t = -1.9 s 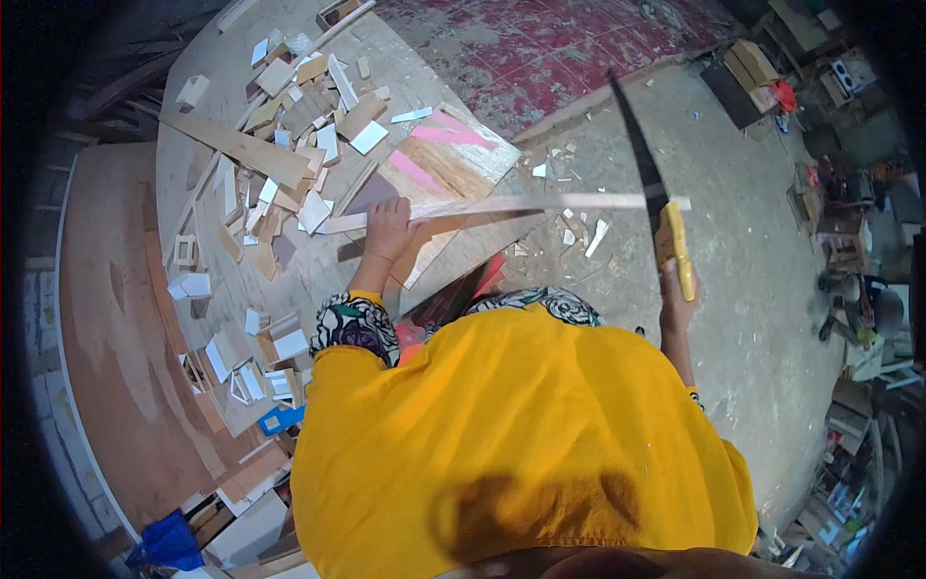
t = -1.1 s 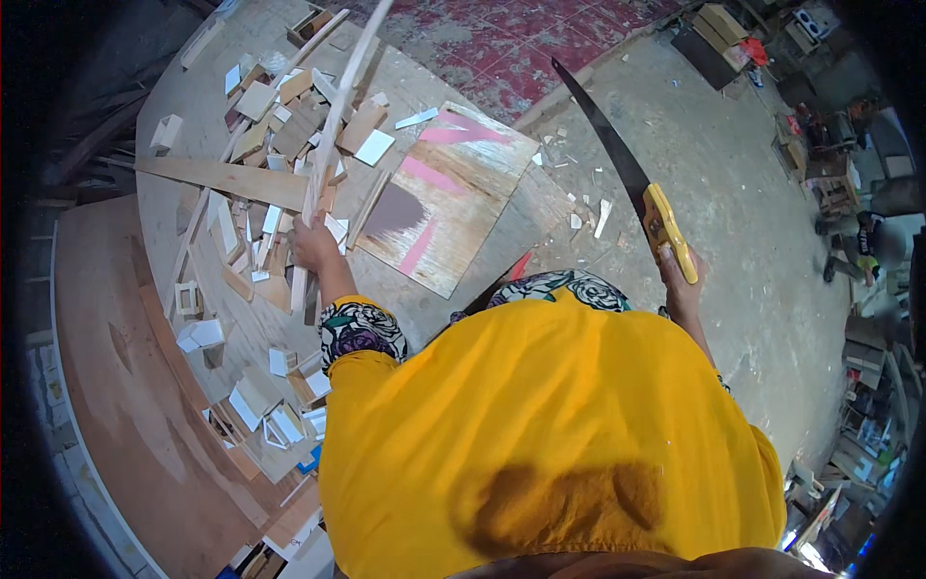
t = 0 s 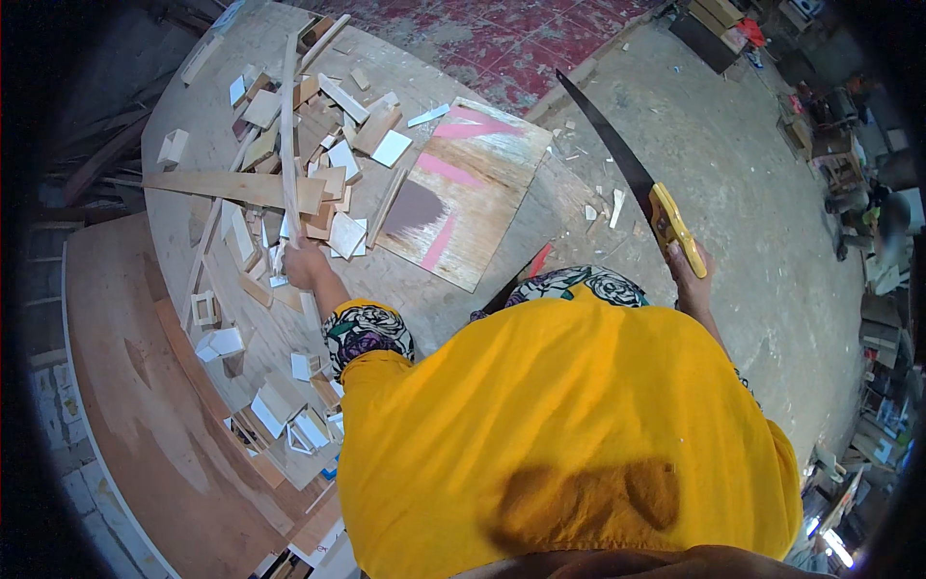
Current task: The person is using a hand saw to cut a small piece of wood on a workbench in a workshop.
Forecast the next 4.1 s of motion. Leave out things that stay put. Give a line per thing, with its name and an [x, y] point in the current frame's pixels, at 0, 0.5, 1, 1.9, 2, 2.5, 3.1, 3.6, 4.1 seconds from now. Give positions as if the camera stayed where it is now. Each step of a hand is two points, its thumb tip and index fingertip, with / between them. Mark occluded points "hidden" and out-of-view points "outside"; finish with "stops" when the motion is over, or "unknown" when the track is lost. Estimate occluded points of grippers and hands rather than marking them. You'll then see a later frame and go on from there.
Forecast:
hand saw with yellow handle: [641, 182] [629, 181] [643, 186] [654, 197] [667, 190] [719, 155] [729, 141] [676, 173] [630, 205]
long thin wooden strip: [289, 166] [311, 153] stops
plywood board with pink paint streaks: [463, 191] [463, 191] [478, 177] [531, 169] [529, 164] [518, 114] [537, 155] [532, 168] [531, 181]
left hand: [299, 234]/[289, 246] [456, 210]/[410, 174] [436, 177]/[413, 167] [497, 131]/[491, 121] [492, 125]/[484, 117] [471, 102]/[466, 98] [512, 149]/[512, 147] [499, 121]/[492, 118] [525, 179]/[502, 150]
right hand: [670, 244]/[671, 252] [662, 244]/[663, 252] [666, 248]/[668, 257] [682, 282]/[683, 284] [693, 277]/[693, 279] [736, 246]/[730, 247] [745, 227]/[740, 219] [707, 246]/[705, 249] [663, 278]/[664, 278]

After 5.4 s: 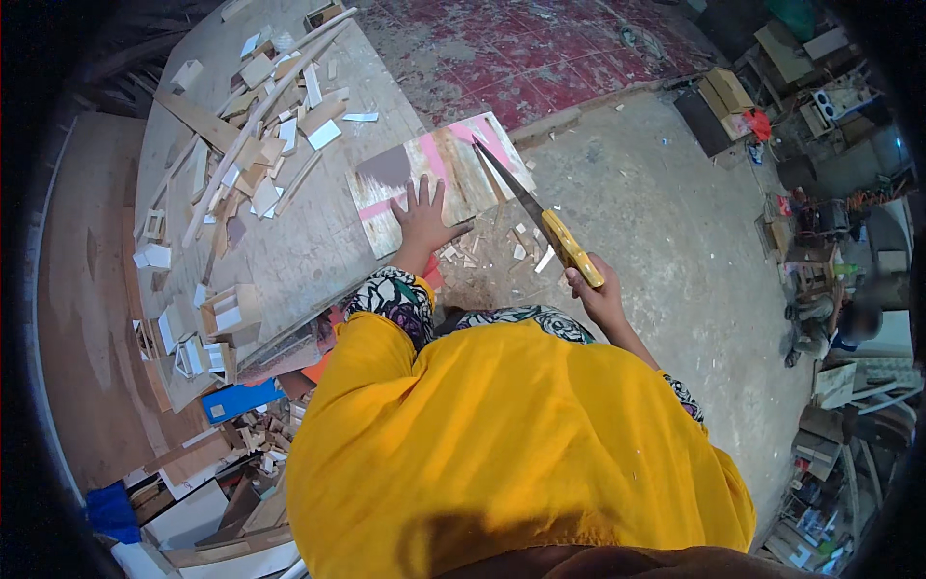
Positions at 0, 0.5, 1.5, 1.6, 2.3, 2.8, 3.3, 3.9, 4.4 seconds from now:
hand saw with yellow handle: [537, 211] [504, 195] [480, 176] stops
left hand: [465, 227]/[441, 180] [448, 240]/[444, 184] [454, 239]/[447, 186] stops
right hand: [567, 270]/[569, 268] [535, 258]/[539, 253] [510, 230]/[518, 230] [509, 230]/[518, 231] [515, 228]/[521, 228] [504, 215]/[511, 218] [516, 223]/[524, 227] [513, 224]/[520, 223] [518, 215]/[525, 220]

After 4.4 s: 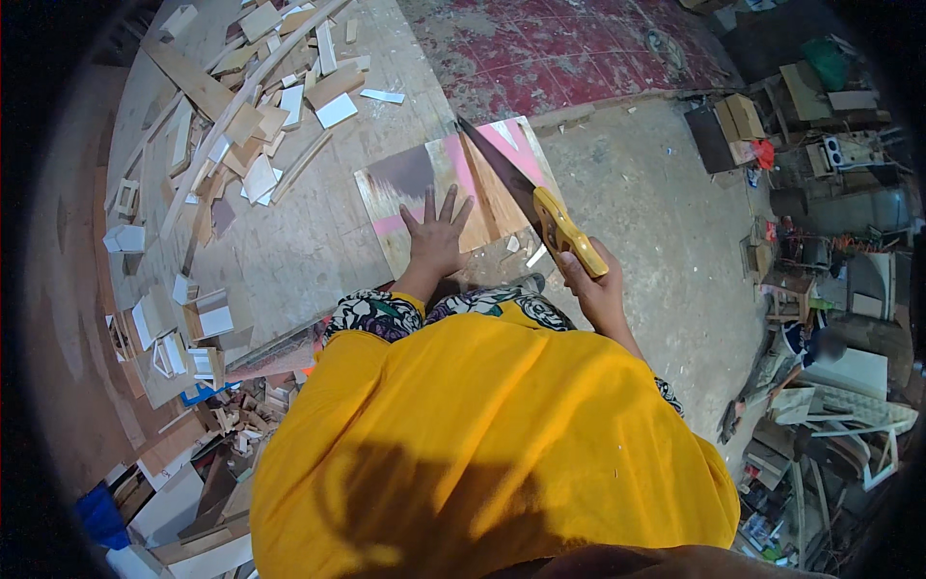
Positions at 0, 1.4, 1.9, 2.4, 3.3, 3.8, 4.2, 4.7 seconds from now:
hand saw with yellow handle: [527, 195] [518, 191] [515, 176] [518, 184] [524, 185] [524, 180] [511, 181] [517, 173]
right hand: [563, 255]/[566, 259] [550, 244]/[553, 240] [546, 220]/[547, 217] [548, 230]/[551, 232] [560, 236]/[562, 234] [565, 230]/[566, 230] [545, 235]/[550, 232] [553, 223]/[554, 221]

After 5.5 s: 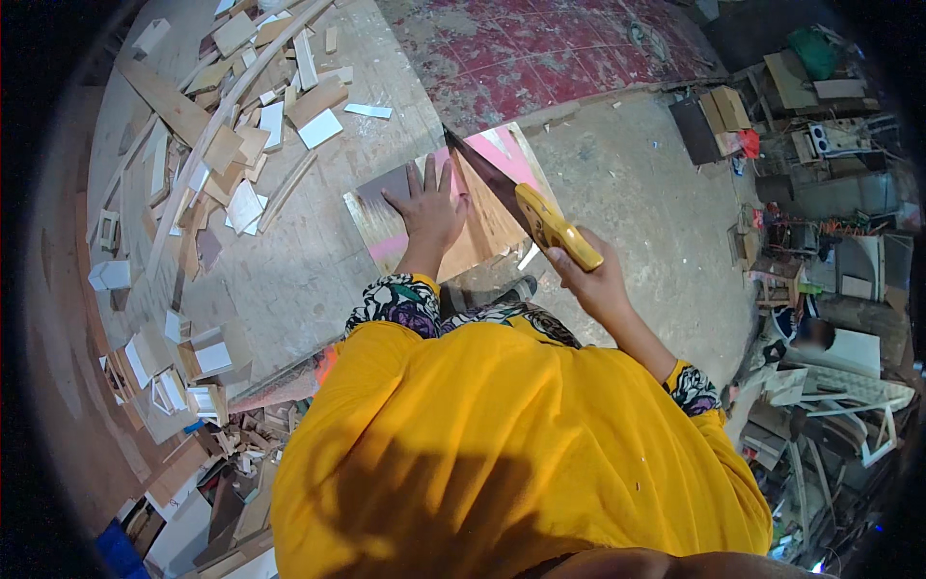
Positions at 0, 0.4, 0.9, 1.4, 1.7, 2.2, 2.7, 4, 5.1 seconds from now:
hand saw with yellow handle: [514, 197] [528, 214] [508, 213] [534, 221] [531, 222] [526, 217] [500, 186] [531, 221] [510, 203]
right hand: [547, 250]/[551, 245] [568, 283]/[572, 278] [553, 272]/[559, 266] [573, 283]/[577, 280] [572, 287]/[574, 284] [566, 272]/[567, 273] [525, 229]/[531, 234] [571, 281]/[572, 279] [541, 256]/[546, 257]

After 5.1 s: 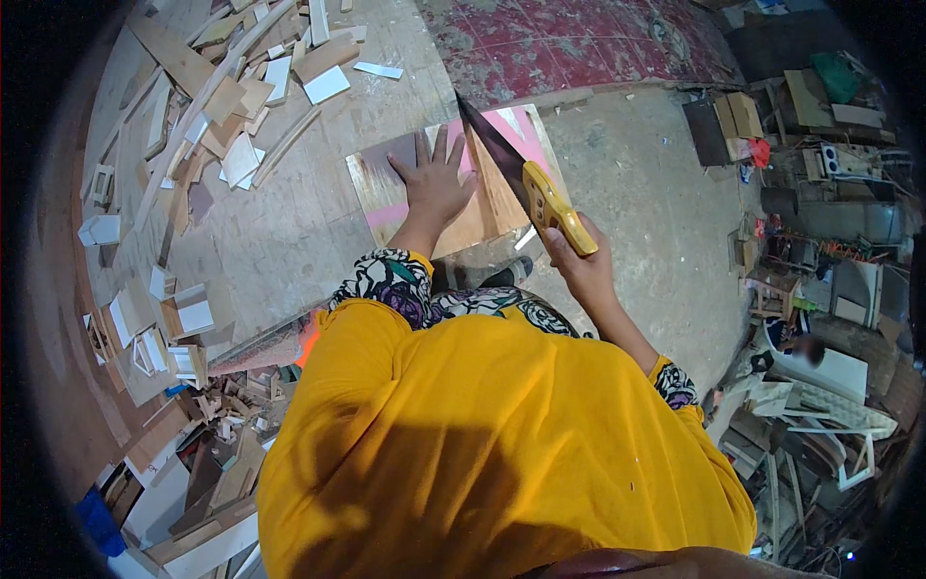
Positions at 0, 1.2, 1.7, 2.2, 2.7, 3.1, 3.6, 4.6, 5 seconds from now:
hand saw with yellow handle: [519, 174] [506, 171] [533, 180] [519, 149] [519, 169] [493, 185] [521, 157] [511, 176] [521, 161]
right hand: [546, 231]/[551, 234] [524, 236]/[532, 235] [572, 240]/[575, 233] [561, 182]/[572, 182] [547, 224]/[555, 225] [521, 260]/[532, 252] [548, 203]/[553, 202] [537, 248]/[545, 245] [551, 215]/[557, 216]

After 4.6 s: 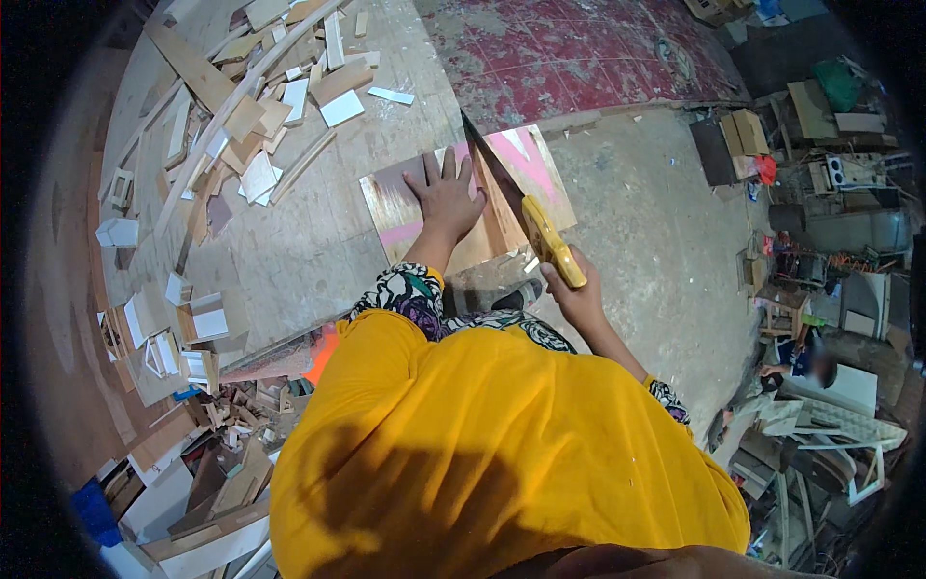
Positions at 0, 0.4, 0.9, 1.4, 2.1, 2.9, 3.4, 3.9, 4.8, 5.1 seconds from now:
hand saw with yellow handle: [517, 200] [524, 186] [513, 171] [505, 193] [526, 193] [535, 192] [532, 193] [530, 186] [536, 194] [521, 176]
right hand: [541, 270]/[549, 267] [553, 238]/[560, 239] [535, 217]/[541, 218] [526, 267]/[536, 261] [554, 254]/[560, 252] [567, 238]/[569, 238] [564, 243]/[568, 244] [559, 232]/[562, 227] [568, 243]/[570, 238] [549, 212]/[553, 210]

